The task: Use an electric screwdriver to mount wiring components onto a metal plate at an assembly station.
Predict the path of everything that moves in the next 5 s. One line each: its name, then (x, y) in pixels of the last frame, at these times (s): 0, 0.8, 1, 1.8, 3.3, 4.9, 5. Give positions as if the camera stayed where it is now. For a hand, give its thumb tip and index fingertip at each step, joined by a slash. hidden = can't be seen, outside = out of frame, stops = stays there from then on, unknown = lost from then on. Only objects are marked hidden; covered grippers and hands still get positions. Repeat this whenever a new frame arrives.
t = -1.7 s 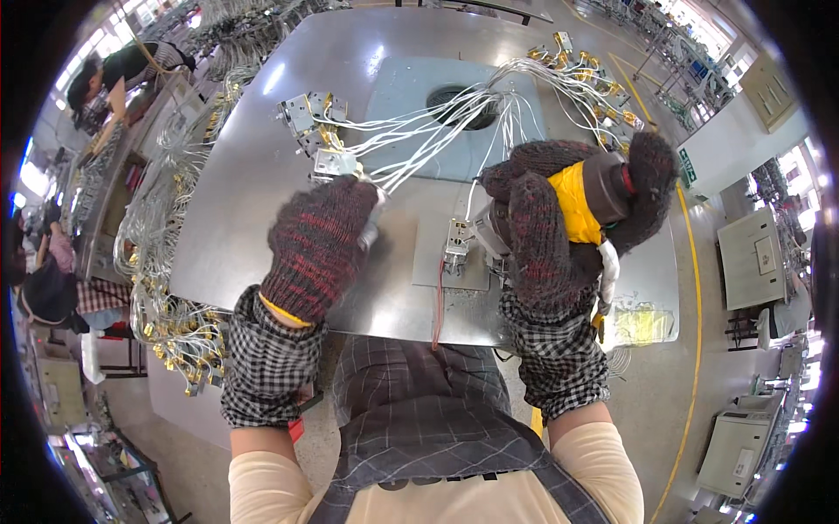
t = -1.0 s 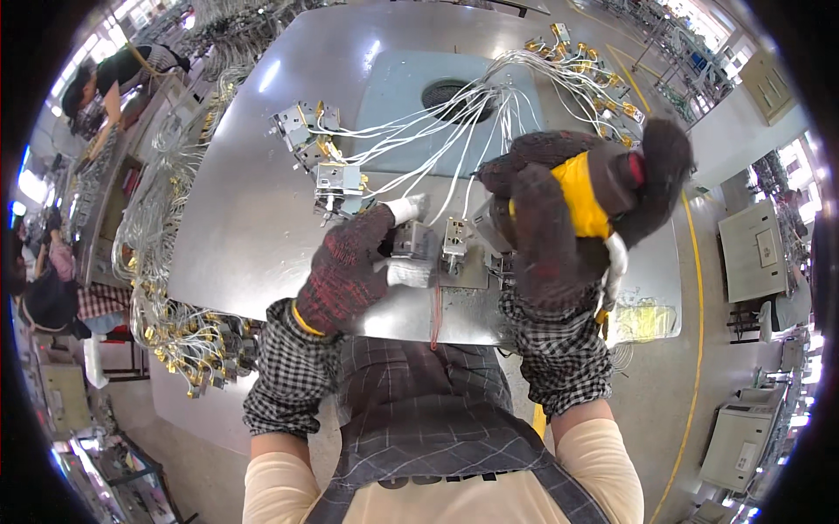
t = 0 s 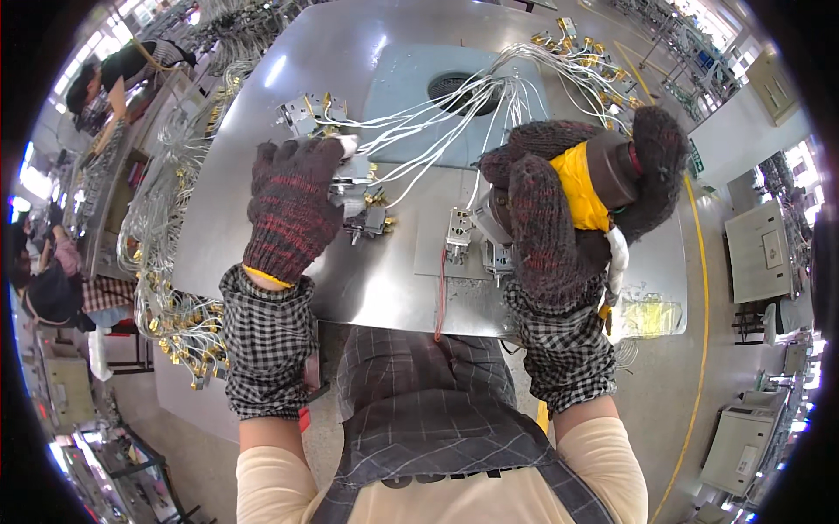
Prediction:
yellow-taped electric screwdriver: (577, 187) (596, 185) (625, 182) (576, 190) (577, 185) (605, 180) (606, 182)
metal thermostat with white lead: (351, 176) (402, 227) (467, 222) (459, 229) hidden hidden hidden
left hand: (349, 194)/(348, 142) (435, 242)/(415, 166) (473, 253)/(476, 191) (419, 239)/(429, 187) (416, 246)/(413, 194) (458, 260)/(450, 194) (465, 260)/(457, 195)
right hand: (537, 159)/(644, 96) (571, 152)/(660, 100) (636, 149)/(716, 128) (528, 159)/(644, 109) (537, 170)/(647, 107) (609, 146)/(700, 115) (606, 153)/(703, 113)

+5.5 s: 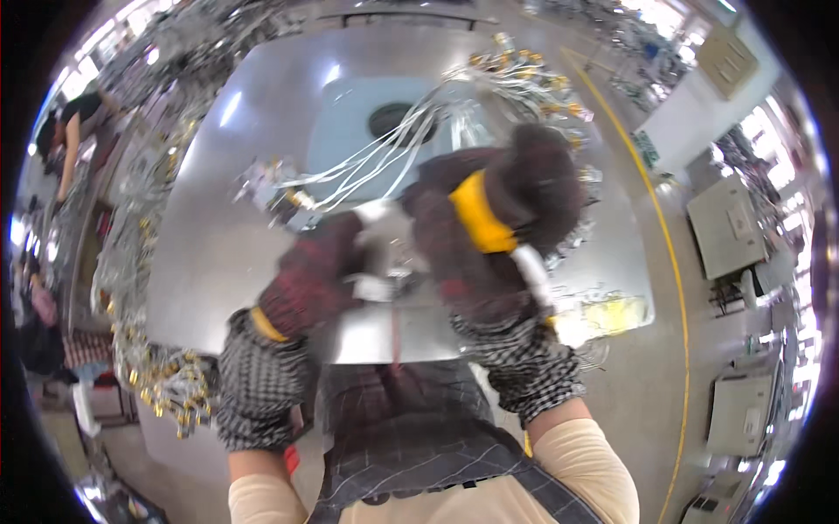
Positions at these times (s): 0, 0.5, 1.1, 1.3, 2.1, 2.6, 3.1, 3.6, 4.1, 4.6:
yellow-taped electric screwdriver: (482, 212) (458, 216) (537, 189) (514, 197) (483, 211) (521, 200) (510, 208) (429, 233) (528, 216) (511, 212)
metal thermostat with white lead: hidden (344, 242) (391, 267) (386, 267) (431, 276) (431, 276) (431, 276) hidden hidden hidden
metal thermostat with white lead: hidden hidden (259, 197) (259, 197) (252, 196) (398, 268) (395, 261) (416, 269) (436, 277) (436, 277)
left hand: (380, 291)/(368, 229) (325, 265)/(337, 222) (410, 299)/(397, 237) (404, 293)/(387, 239) (268, 202)/(248, 162) (400, 281)/(396, 226) (402, 279)/(397, 231) (361, 280)/(352, 197) (401, 284)/(401, 248) (393, 279)/(394, 249)
right hand: (420, 209)/(496, 120) (401, 209)/(473, 137) (520, 160)/(611, 113) (495, 172)/(593, 113) (436, 198)/(543, 116) (508, 177)/(608, 110) (539, 201)/(609, 120) (375, 237)/(419, 138) (503, 164)/(640, 127) (482, 187)/(595, 125)

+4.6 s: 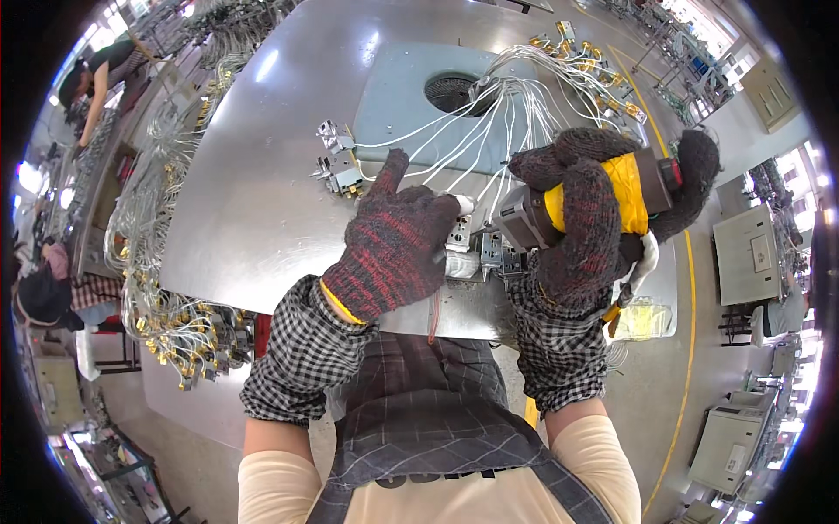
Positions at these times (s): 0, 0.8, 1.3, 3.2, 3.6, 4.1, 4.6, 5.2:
yellow-taped electric screwdriver: (598, 196) (585, 200) (604, 193) (596, 199) (627, 193) (583, 187) (589, 199) (591, 194)
metal thermostat with white lead: (459, 233) (493, 276) (493, 276) (493, 276) hidden hidden hidden hidden
metal thermostat with white lead: hidden (410, 235) (443, 224) (455, 232) (455, 232) hidden hidden hidden
metal thermostat with white lead: hidden hidden hidden (403, 222) (430, 218) (464, 234) (457, 229) (457, 229)
left hand: (445, 246)/(450, 215) (425, 265)/(433, 208) (465, 262)/(448, 200) (410, 231)/(419, 189) (447, 254)/(439, 191) (461, 261)/(454, 207) (386, 236)/(399, 181) (413, 231)/(416, 185)
right hand: (581, 165)/(681, 134) (579, 179)/(668, 115) (619, 151)/(705, 128) (592, 172)/(674, 126) (649, 170)/(714, 142) (546, 168)/(656, 119) (559, 178)/(665, 131) (578, 178)/(671, 135)

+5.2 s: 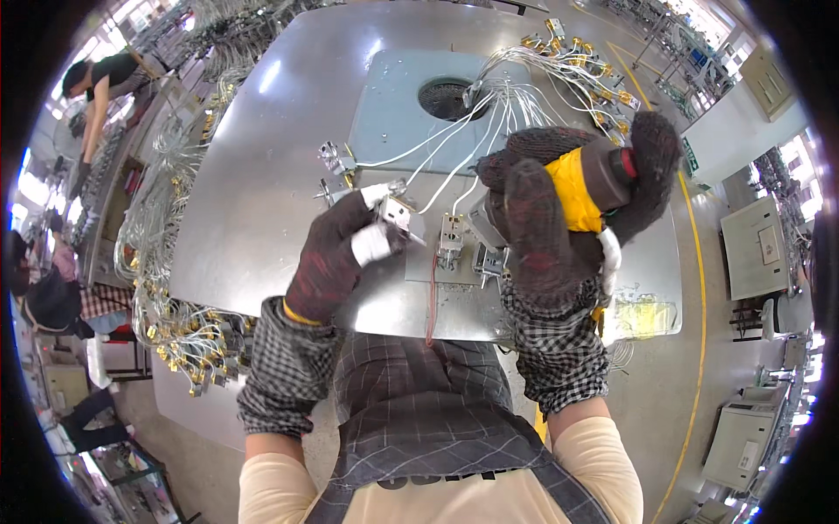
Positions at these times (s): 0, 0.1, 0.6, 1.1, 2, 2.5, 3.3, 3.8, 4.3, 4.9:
yellow-taped electric screwdriver: (572, 191) (597, 193) (577, 189) (560, 195) (560, 200) (569, 198) (591, 187) (568, 187) (577, 196) (562, 188)
metal thermostat with white lead: (451, 233) (485, 249) (482, 255) hidden hidden hidden hidden hidden hidden hidden
metal thermostat with white lead: (396, 216) (428, 230) (454, 232) (450, 233) (450, 233) (450, 233) (450, 233) hidden hidden hidden
metal thermostat with white lead: (337, 196) (337, 196) (337, 196) (337, 196) (381, 253) (390, 225) (441, 229) (458, 234) stops
metal thermostat with white lead: (336, 157) (336, 157) (336, 157) (336, 157) (336, 157) (336, 157) (336, 157) (336, 157) (336, 157) (389, 215)
left hand: (404, 238)/(408, 192) (442, 256)/(430, 192) (464, 262)/(451, 209) (353, 214)/(366, 188) (367, 252)/(375, 225) (402, 237)/(409, 214) (449, 260)/(440, 208) (466, 270)/(452, 209) (453, 264)/(450, 209) (399, 234)/(392, 184)
right hand: (555, 176)/(654, 124) (588, 162)/(681, 127) (603, 181)/(614, 124) (508, 181)/(650, 113) (516, 179)/(645, 116) (510, 177)/(622, 113) (580, 152)/(675, 108) (542, 139)/(640, 109) (537, 164)/(650, 114) (507, 178)/(632, 107)

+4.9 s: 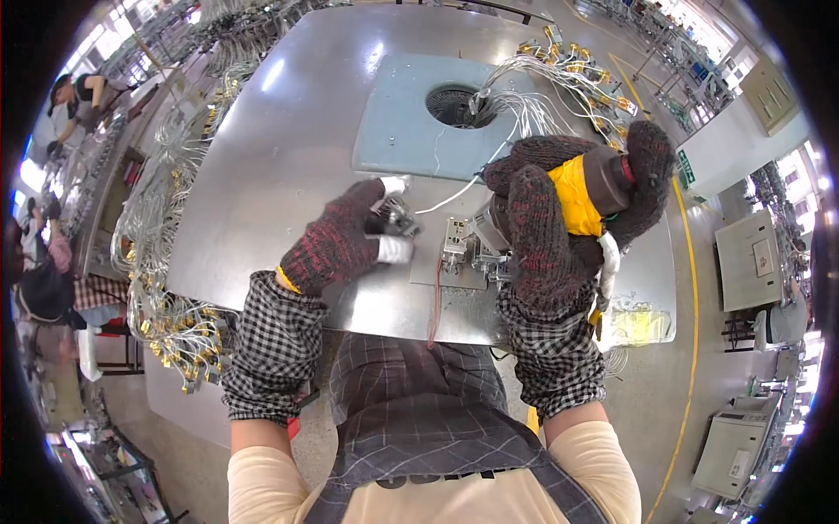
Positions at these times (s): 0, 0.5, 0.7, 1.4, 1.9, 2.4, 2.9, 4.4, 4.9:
yellow-taped electric screwdriver: (572, 198) (567, 208) (569, 203) (595, 197) (572, 192) (570, 202) (576, 193) (674, 272) (671, 251)
large bundle of wired thermostats: (532, 115) (532, 115) (532, 115) (532, 115) (532, 115) (532, 115) (532, 115) (632, 192) (213, 479)
metal thermostat with white lead: (396, 217) (422, 236) (421, 220) (447, 232) (454, 233) (459, 235) (440, 225) hidden hidden
left hand: (404, 237)/(399, 187) (427, 238)/(433, 188) (430, 232)/(427, 193) (467, 271)/(448, 211) (470, 272)/(454, 212) (478, 270)/(468, 193) (459, 257)/(456, 185) (629, 123)/(621, 114) (39, 365)/(73, 262)
right hand: (521, 186)/(640, 125) (523, 190)/(630, 127) (542, 182)/(632, 123) (592, 175)/(684, 134) (552, 166)/(640, 127) (547, 165)/(631, 118) (557, 158)/(633, 122) (707, 270)/(707, 256) (692, 234)/(691, 231)

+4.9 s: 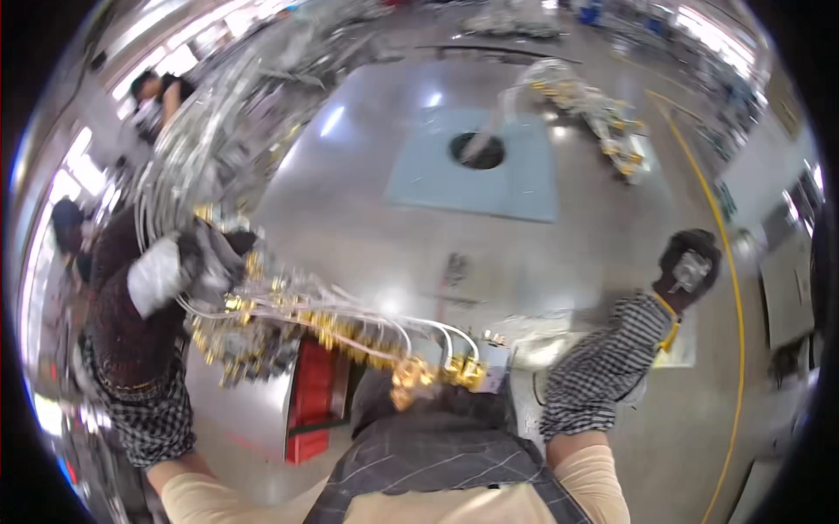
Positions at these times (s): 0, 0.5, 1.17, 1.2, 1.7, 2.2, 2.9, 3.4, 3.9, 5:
yellow-taped electric screwdriver: (690, 270) (695, 232) (615, 223) (612, 227) (587, 227) (585, 227) stops
large bundle of wired thermostats: (236, 282) (163, 410) (213, 230) (213, 230) hidden hidden hidden hidden hidden hidden
small bundle of wired thermostats: (583, 105) (583, 105) (583, 105) (583, 105) (579, 116) (476, 81) (337, 162) (393, 160) (359, 155) (359, 155)
metal thermostat with white lead: hidden hidden hidden hidden hidden hidden hidden hidden (417, 264) (458, 284)
left hand: (143, 230)/(188, 194) (111, 381)/(115, 374) (283, 181)/(273, 160) (322, 169)/(317, 146) (534, 121)/(536, 112) (452, 103)/(449, 102) (445, 146)/(432, 143) (494, 142)/(493, 138) (451, 237)/(454, 178) (447, 302)/(467, 272)
right hand: (709, 249)/(707, 246) (675, 210)/(675, 206) (636, 187)/(618, 176) (633, 186)/(615, 175) (604, 194)/(601, 171) (601, 198)/(596, 177) (595, 187)/(588, 170) (596, 181)/(577, 188) (599, 183)/(586, 176) (587, 192)/(588, 166)

